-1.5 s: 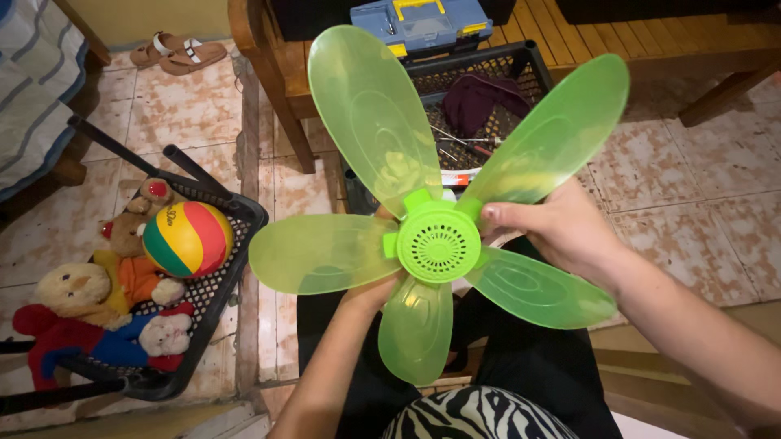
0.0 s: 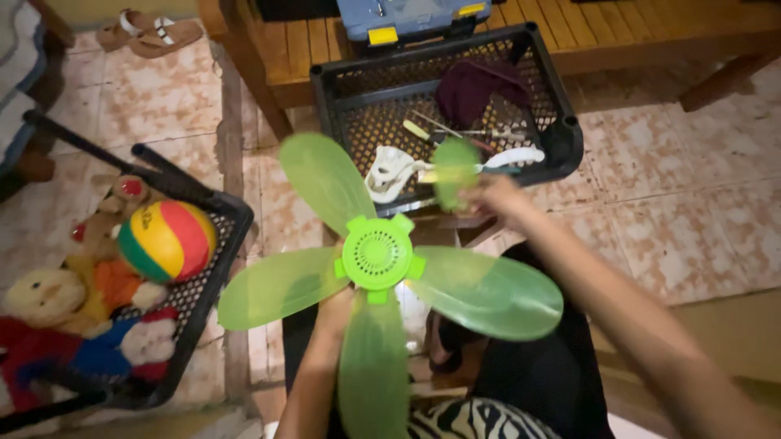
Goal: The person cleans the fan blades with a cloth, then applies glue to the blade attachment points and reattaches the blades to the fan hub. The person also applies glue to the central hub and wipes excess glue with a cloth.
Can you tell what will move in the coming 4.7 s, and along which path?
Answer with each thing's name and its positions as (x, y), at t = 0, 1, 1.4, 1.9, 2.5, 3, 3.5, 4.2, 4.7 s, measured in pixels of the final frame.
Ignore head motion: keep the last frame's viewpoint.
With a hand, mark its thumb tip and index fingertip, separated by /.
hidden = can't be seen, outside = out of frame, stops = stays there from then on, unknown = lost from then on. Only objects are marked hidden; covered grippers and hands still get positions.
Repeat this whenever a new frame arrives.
green plastic fan: (377, 254) (368, 254) (393, 234) (407, 235) (353, 278) (312, 336) (322, 343) (327, 351) (330, 346)
loose green fan blade: (455, 173) (414, 152) stops
maroon cloth: (480, 90) (480, 90) (546, 41) (409, 170) (371, 211) (327, 263) (307, 261) (293, 241) (333, 242)
left hand: (382, 272)/(363, 230) (371, 258)/(358, 231) (391, 260)/(359, 189) (383, 264)/(367, 191) (322, 258)/(315, 223) (246, 230)/(285, 199) (235, 241)/(313, 209) (243, 240)/(314, 217) (249, 235)/(300, 208)
right hand: (460, 193)/(459, 189) (458, 120)/(460, 123) (661, 43)/(639, 22) (380, 142)/(362, 117) (355, 193)/(364, 143) (315, 252)/(308, 200) (301, 245)/(283, 228) (290, 221)/(281, 203) (313, 221)/(318, 198)

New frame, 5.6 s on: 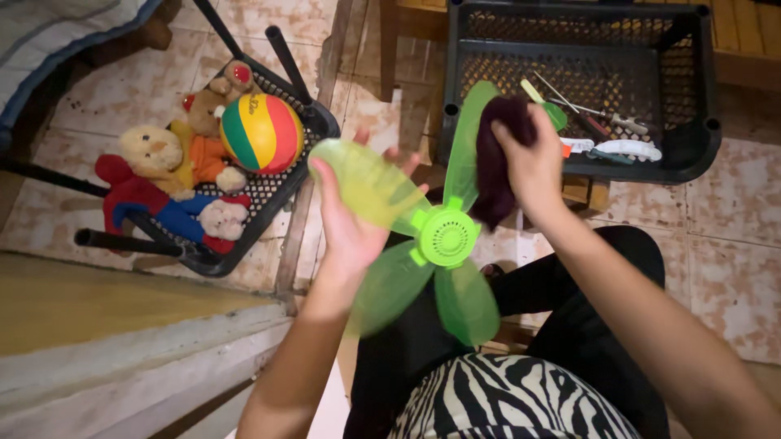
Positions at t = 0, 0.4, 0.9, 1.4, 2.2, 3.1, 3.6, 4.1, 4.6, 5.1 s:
green plastic fan: (447, 237) (444, 233) (444, 237) (449, 230) (437, 169) (436, 116) (441, 100) (448, 66) (466, 106) (435, 85)
maroon cloth: (498, 159) (472, 215) (454, 240) (435, 223) (456, 245) (445, 200) (461, 192) (496, 224) (523, 244) (499, 270)
left hand: (305, 161)/(363, 125) (304, 158)/(369, 115) (333, 156)/(381, 118) (345, 153)/(398, 123) (393, 207)/(392, 176) (384, 200)/(412, 168) (408, 209)/(402, 161) (383, 132)/(431, 112) (420, 98)/(475, 90) (391, 88)/(459, 79)
right hand: (492, 126)/(511, 107) (482, 227)/(469, 191) (412, 197)/(390, 166) (386, 163)/(375, 128) (444, 250)/(421, 232) (438, 182)/(420, 156) (465, 167)/(443, 136) (488, 170)/(486, 150) (505, 159)/(508, 130) (520, 281)/(502, 256)

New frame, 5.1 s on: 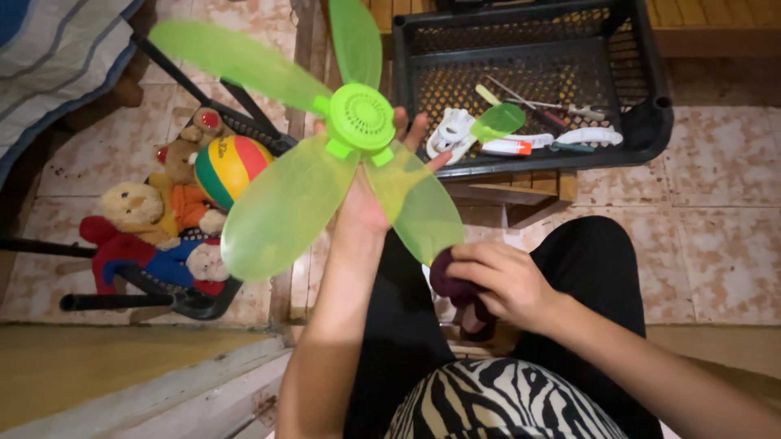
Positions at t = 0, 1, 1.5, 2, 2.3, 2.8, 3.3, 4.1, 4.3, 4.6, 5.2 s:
green plastic fan: (361, 118) (365, 152) (382, 165) (432, 166) (468, 174) (492, 191) (397, 186) (401, 230) (425, 222) (434, 241) (396, 272)
loose green fan blade: (498, 122) (498, 122) (498, 122) (498, 122) (498, 122) (498, 122) (498, 122) (530, 95) (582, 62) (478, 114) (410, 175)
maroon cloth: (455, 280) (574, 182) (587, 74) (574, 82) stops
left hand: (322, 128)/(380, 110) (323, 149)/(379, 131) (350, 171)/(367, 152) (393, 198)/(403, 178) (289, 225)/(279, 211) (484, 250)/(478, 125) (394, 210)/(371, 179) (400, 238)/(383, 223) (420, 235)/(414, 220) (430, 250)/(423, 231) (389, 287)/(383, 247)
right hand: (477, 288)/(452, 268) (622, 132)/(639, 113) (571, 81)/(564, 84) (495, 197)/(490, 185) (541, 206)/(536, 191) (617, 187)/(591, 173) outside (537, 110)/(535, 104) (565, 109)/(568, 91) (477, 152)/(477, 118) (420, 197)/(419, 162)

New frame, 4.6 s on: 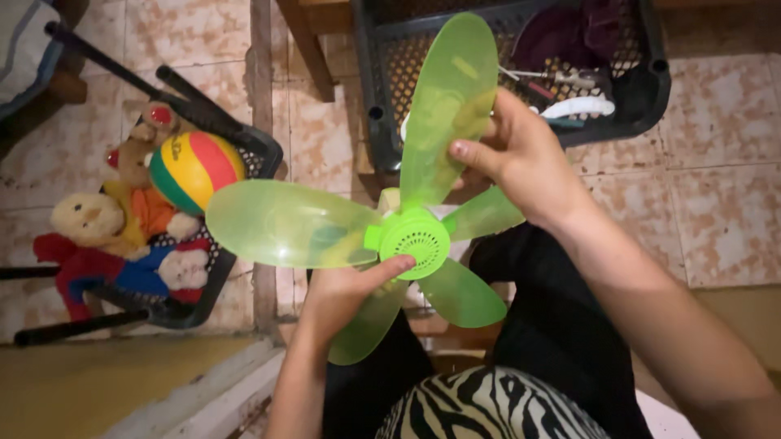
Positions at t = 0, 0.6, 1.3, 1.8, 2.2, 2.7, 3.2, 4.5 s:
green plastic fan: (414, 245) (378, 276) (361, 284) (360, 289) (379, 280) (460, 274) (444, 267) (444, 267)
loose green fan blade: (449, 107) (382, 175) (363, 185) (415, 181) (499, 186) (578, 178) (453, 217) (371, 241)
orange and white glue box: (489, 126) (489, 126) (489, 126) (489, 126) (489, 126) (489, 126) (489, 126) (466, 130)
left hand: (408, 261)/(400, 237) (369, 296)/(362, 250) (307, 295)/(291, 270) (371, 301)/(352, 254) (385, 306)/(374, 235) (491, 286)/(479, 236) (434, 218)/(429, 199) (394, 194)/(406, 179)
right hand: (453, 148)/(451, 106) (394, 199)/(391, 158) (378, 211)/(375, 174) (421, 168)/(415, 158) (523, 188)/(528, 189) (615, 202)/(601, 187) (489, 225)/(492, 218) (486, 137)/(492, 118)

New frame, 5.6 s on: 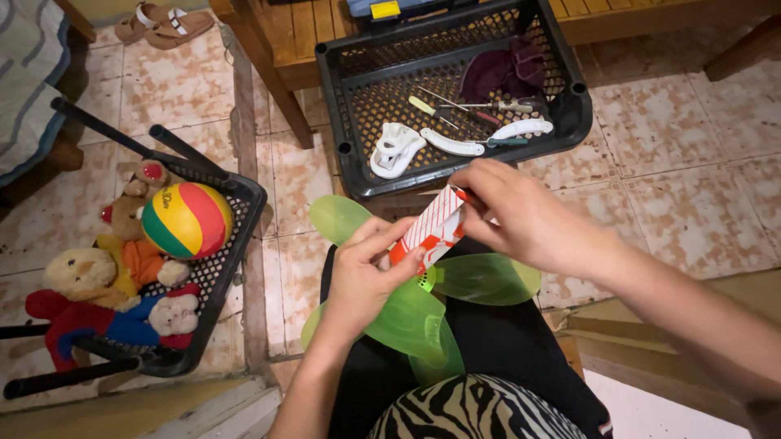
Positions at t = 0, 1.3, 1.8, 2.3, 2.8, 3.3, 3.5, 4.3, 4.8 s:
loose green fan blade: (405, 320) (371, 327) (417, 275) (384, 185) (461, 237) (439, 249) (419, 250) (405, 243) (424, 246)
orange and white glue box: (428, 229) (423, 246) (449, 207) (404, 149) (418, 156) stops
small white glue bottle: hidden hidden hidden (493, 161) (499, 180) (496, 194) (486, 205) (461, 195) (472, 184)
small glue bottle cap: hidden hidden hidden (527, 155) (522, 156) (502, 166) (492, 175) hidden hidden
left hand: (418, 255)/(412, 222) (399, 272)/(402, 235) (449, 214)/(430, 191) (396, 146)/(388, 149) (496, 202)/(480, 158) (495, 202)/(498, 205) (483, 206)/(494, 208) (464, 197)/(469, 207) (473, 181)/(478, 196)
right hand: (466, 216)/(460, 192) (488, 251)/(481, 230) (460, 224)/(447, 215) (537, 153)/(530, 149) (532, 149)/(527, 144) (508, 142)/(496, 165) (499, 147)/(484, 164) (492, 189)/(492, 170) (470, 140)/(501, 155)

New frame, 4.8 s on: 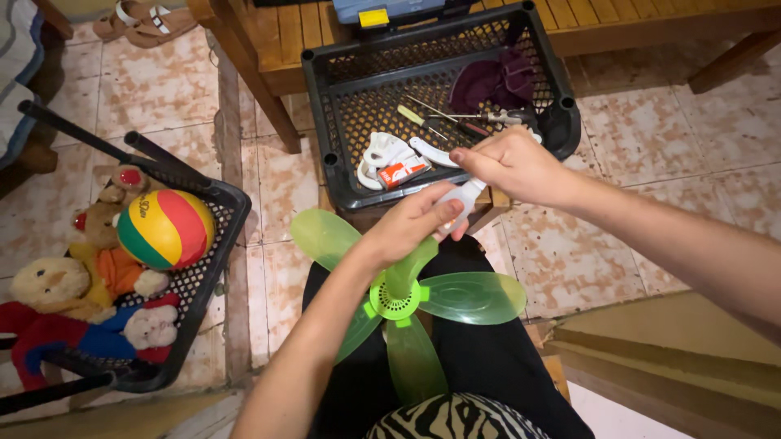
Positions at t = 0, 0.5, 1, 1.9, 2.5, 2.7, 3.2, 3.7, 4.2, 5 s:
loose green fan blade: (409, 268) (404, 251) (381, 238) (387, 250) (392, 241) (402, 249) (392, 242) (389, 235) (422, 266) (410, 286)
small white glue bottle: (459, 205) (454, 199) (429, 170) (443, 188) (446, 181) (451, 185) (484, 207) (497, 221) (514, 217) (517, 206)
left hand: (459, 203)/(465, 217) (447, 188)/(460, 210) (417, 169)/(442, 166) (434, 189)/(451, 183) (424, 179)/(461, 178) (430, 180)/(465, 178) (381, 174)/(427, 195) (357, 193)/(404, 188) (416, 250)/(418, 222) (409, 256)/(425, 235)
right hand: (457, 160)/(488, 174) (454, 153)/(489, 159) (502, 101)/(508, 132) (501, 204)/(504, 195) (511, 176)/(511, 169) (486, 204)/(487, 183) (487, 220)/(488, 195) (507, 230)/(498, 210) (520, 229)/(514, 206) (527, 220)/(520, 191)

